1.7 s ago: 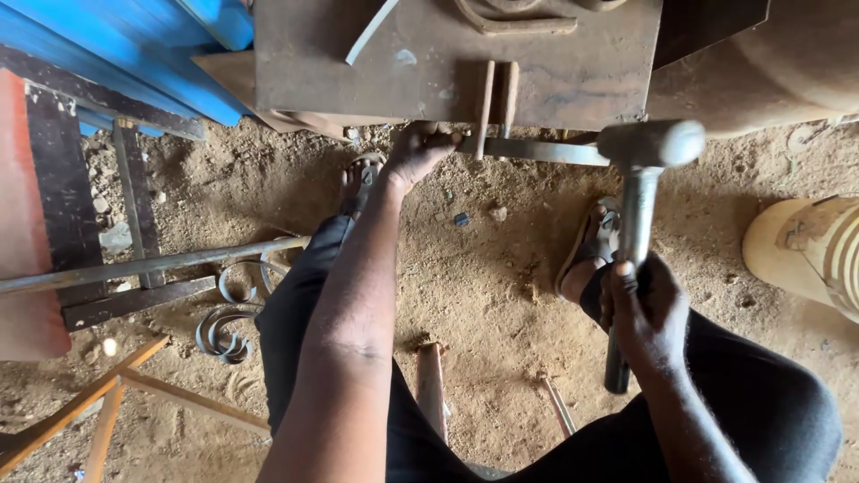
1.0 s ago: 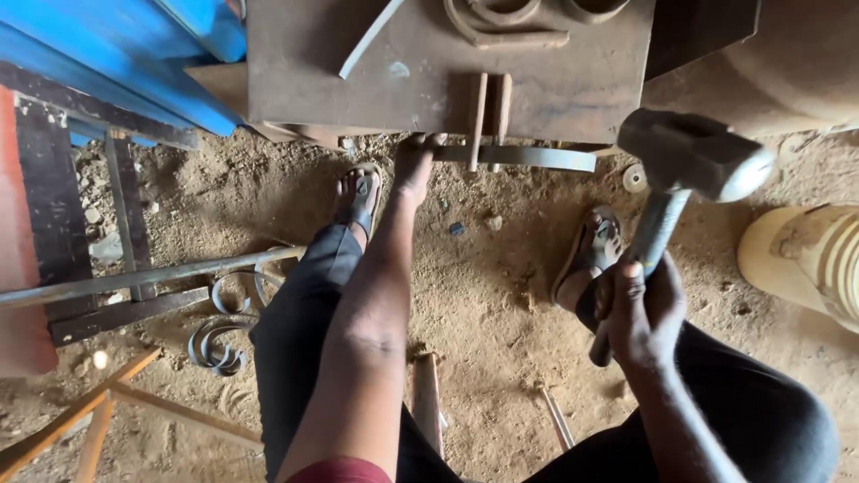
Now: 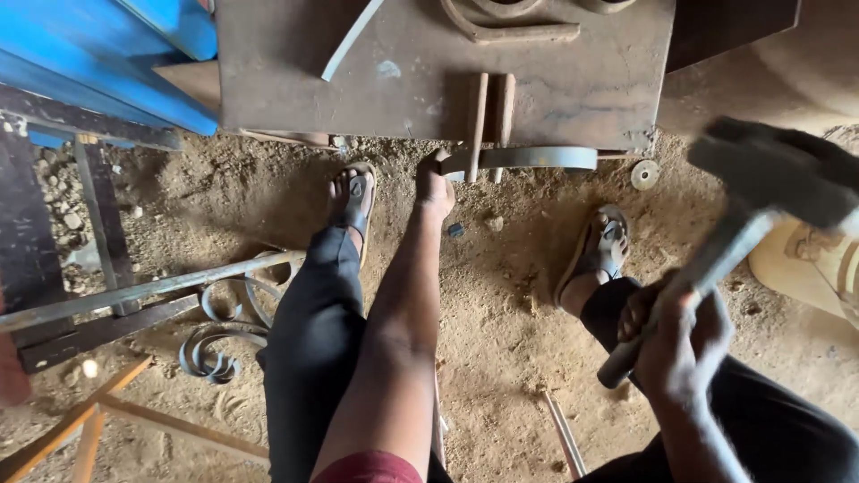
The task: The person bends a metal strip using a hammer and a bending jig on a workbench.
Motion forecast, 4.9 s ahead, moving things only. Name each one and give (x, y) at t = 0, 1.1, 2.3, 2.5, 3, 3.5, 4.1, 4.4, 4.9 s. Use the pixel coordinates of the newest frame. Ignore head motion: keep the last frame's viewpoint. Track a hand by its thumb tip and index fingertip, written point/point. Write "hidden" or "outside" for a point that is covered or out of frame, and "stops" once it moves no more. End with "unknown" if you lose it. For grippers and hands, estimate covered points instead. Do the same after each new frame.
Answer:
steel hammer: (718, 255) (651, 227) (654, 235) (648, 245) (689, 231) (624, 229) (574, 234) (658, 251) (582, 229)
curved flat metal strip: (517, 157) (511, 166) (507, 151) (507, 170) (508, 166) (511, 168) (502, 174) (524, 168) (519, 175)
left hand: (446, 152)/(449, 156) (457, 148)/(471, 154) (459, 141)/(464, 141) (457, 144)/(461, 131) (448, 144)/(475, 147) (464, 163)/(477, 164) (444, 137)/(461, 139) (463, 128)/(480, 129) (495, 148)/(511, 146)
right hand: (684, 288)/(654, 297) (637, 265)/(617, 286) (604, 271)/(602, 272) (618, 274)/(605, 287) (652, 271)/(625, 286) (611, 261)/(597, 282) (570, 276)/(570, 281) (626, 265)/(604, 266) (577, 260)/(576, 261)

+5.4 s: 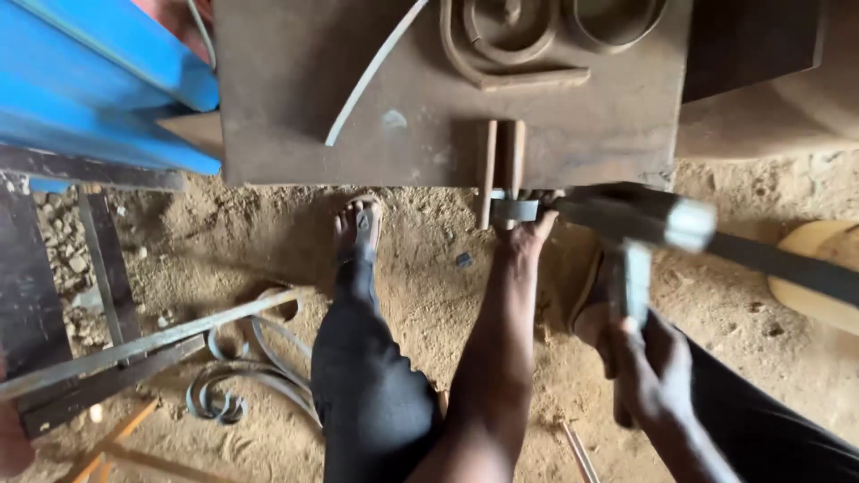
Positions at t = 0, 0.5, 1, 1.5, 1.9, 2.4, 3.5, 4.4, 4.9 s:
steel hammer: (634, 288) (625, 265) (612, 211) (634, 226) (636, 235) stops
curved flat metal strip: (537, 208) (538, 208) (497, 233) (526, 253) (609, 155) outside outside (407, 46) (402, 41)
left hand: (495, 181)/(512, 178) (506, 177)/(518, 193) (474, 210)/(480, 214) (513, 231)/(501, 258) (496, 269)/(469, 218) (394, 147)/(389, 142) (394, 100)/(387, 99) (382, 107)/(366, 94) (370, 95)/(359, 85)
right hand: (619, 319)/(607, 316) (606, 305)/(612, 308) (623, 259)/(629, 216) (627, 294)/(628, 243) (733, 251)/(730, 221) (655, 142)/(752, 29) (612, 102)/outside (633, 86)/(685, 12) (633, 70)/(691, 14)

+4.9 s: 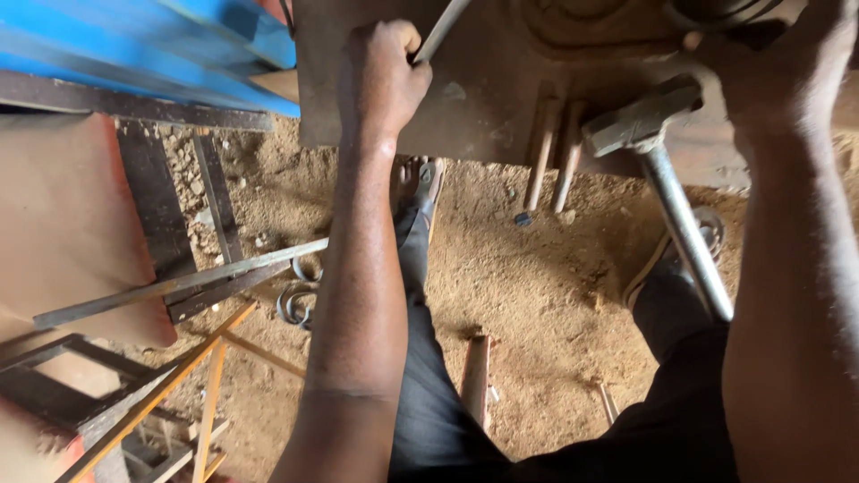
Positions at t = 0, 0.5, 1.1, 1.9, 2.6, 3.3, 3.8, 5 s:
steel hammer: (676, 208) (676, 208) (676, 208) (689, 213) (706, 313) (733, 331) (752, 315) (837, 344)
curved flat metal strip: (454, 11) outside outside (558, 230) (588, 198) (584, 169) (582, 162) (570, 159)
left hand: (422, 60)/(412, 52) (418, 66)/(415, 57) (457, 112)/(469, 93) (493, 239)/(485, 233) (528, 216)/(523, 194) (526, 155)/(526, 146) (515, 159)/(514, 157) (519, 150)/(526, 153)
right hand: (694, 47)/outside (664, 53)/outside (757, 114)/(848, 37) (698, 251)/(702, 246) (675, 358)/(672, 360) (680, 386)/(659, 369) (717, 367)/(674, 366) (814, 387)/(728, 370)

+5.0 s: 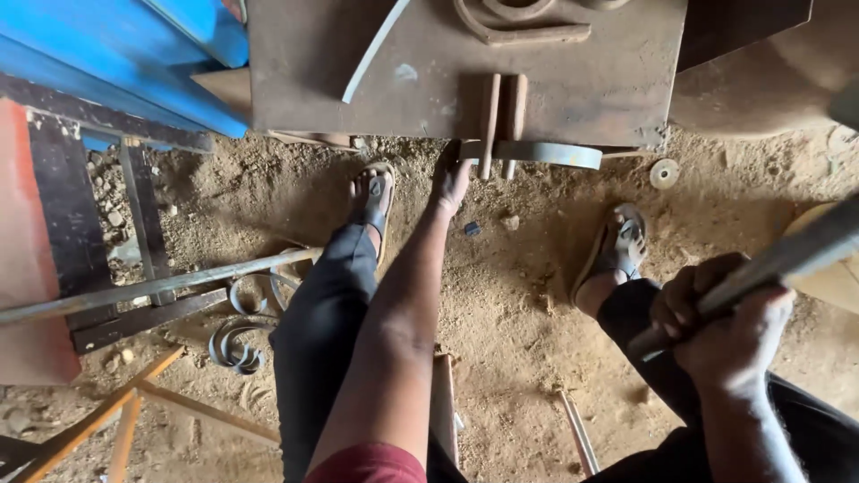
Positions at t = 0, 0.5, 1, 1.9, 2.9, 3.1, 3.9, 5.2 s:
steel hammer: (792, 255) (748, 247) (719, 245) (654, 246) (656, 177) stops
curved flat metal strip: (523, 150) (528, 162) (535, 154) (546, 175) (572, 100) (623, 82) outside outside
left hand: (475, 143)/(482, 150) (486, 150)/(493, 149) (498, 157)/(513, 160) (542, 165)/(559, 169) (498, 213)/(494, 227) (496, 180)/(486, 181) (411, 74)/(411, 60) (376, 111)/(367, 77)
right hand: (786, 287)/(706, 296) (702, 287)/(662, 303) (681, 289)/(640, 303) (663, 270)/(628, 293) (696, 209)/(701, 139) (677, 199)/(703, 130) (620, 48)/(651, 19) (608, 47)/(635, 7)

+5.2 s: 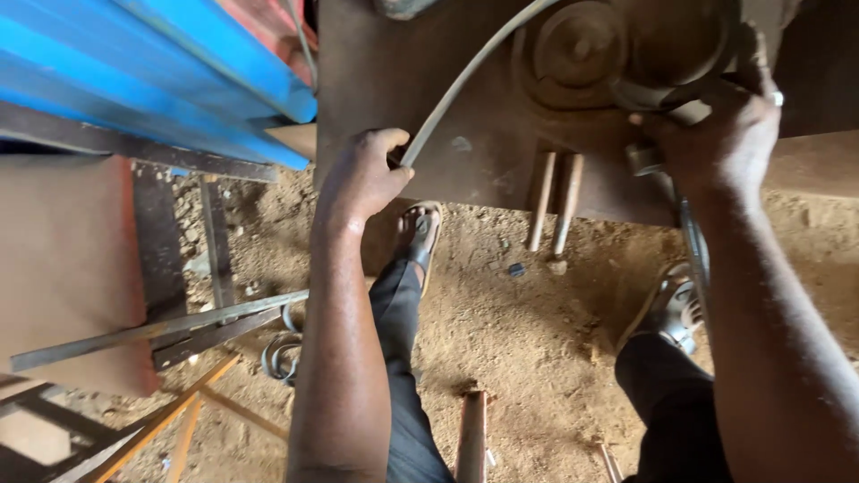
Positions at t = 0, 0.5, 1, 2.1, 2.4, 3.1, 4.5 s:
steel hammer: (694, 241) (694, 241) (694, 241) (694, 241) (694, 241) (710, 298) (590, 317)
curved flat metal strip: (530, 11) (498, 27) (513, 20) outside (620, 83) (513, 223) (514, 212)
left hand: (411, 166)/(405, 134) (395, 176)/(393, 165) (405, 176)/(397, 165) (432, 157)/(422, 125) (411, 176)/(420, 175) (434, 234)/(417, 232) (445, 214)/(430, 196)
right hand: (642, 122)/(671, 88) (639, 116)/(669, 94) (640, 113)/(673, 88) (642, 159)/(677, 155) (644, 273)/(692, 248) (692, 329)/(685, 336) (598, 341)/(601, 329)

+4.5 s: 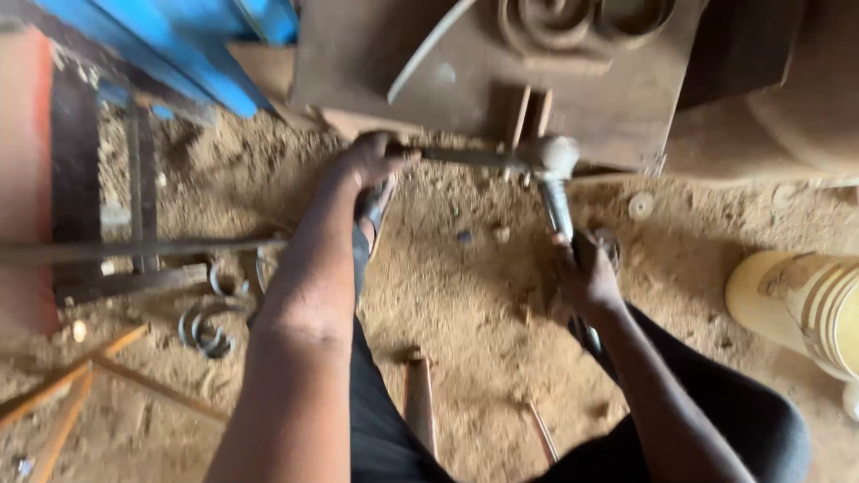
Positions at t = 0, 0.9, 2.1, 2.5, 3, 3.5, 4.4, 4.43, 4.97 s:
steel hammer: (561, 225) (596, 217) (555, 229) (567, 223) (565, 213) (629, 165) (652, 154) stops
curved flat metal strip: (483, 158) (481, 165) (497, 179) (485, 162) (479, 163) (477, 168) outside outside outside
left hand: (422, 154)/(403, 144) (405, 156)/(400, 143) (493, 172)/(455, 128) (428, 163)/(405, 161) (403, 161)/(385, 162) (392, 195)/(374, 186) (443, 78)/(435, 84) (442, 78)/(435, 84) (428, 86)/(422, 83)
right hand: (574, 235)/(572, 232) (596, 227)/(581, 247) (562, 250)/(559, 260) (554, 239)/(548, 244) (574, 231)/(577, 239) (617, 206)/(637, 167) (696, 7)/outside (691, 2)/outside outside

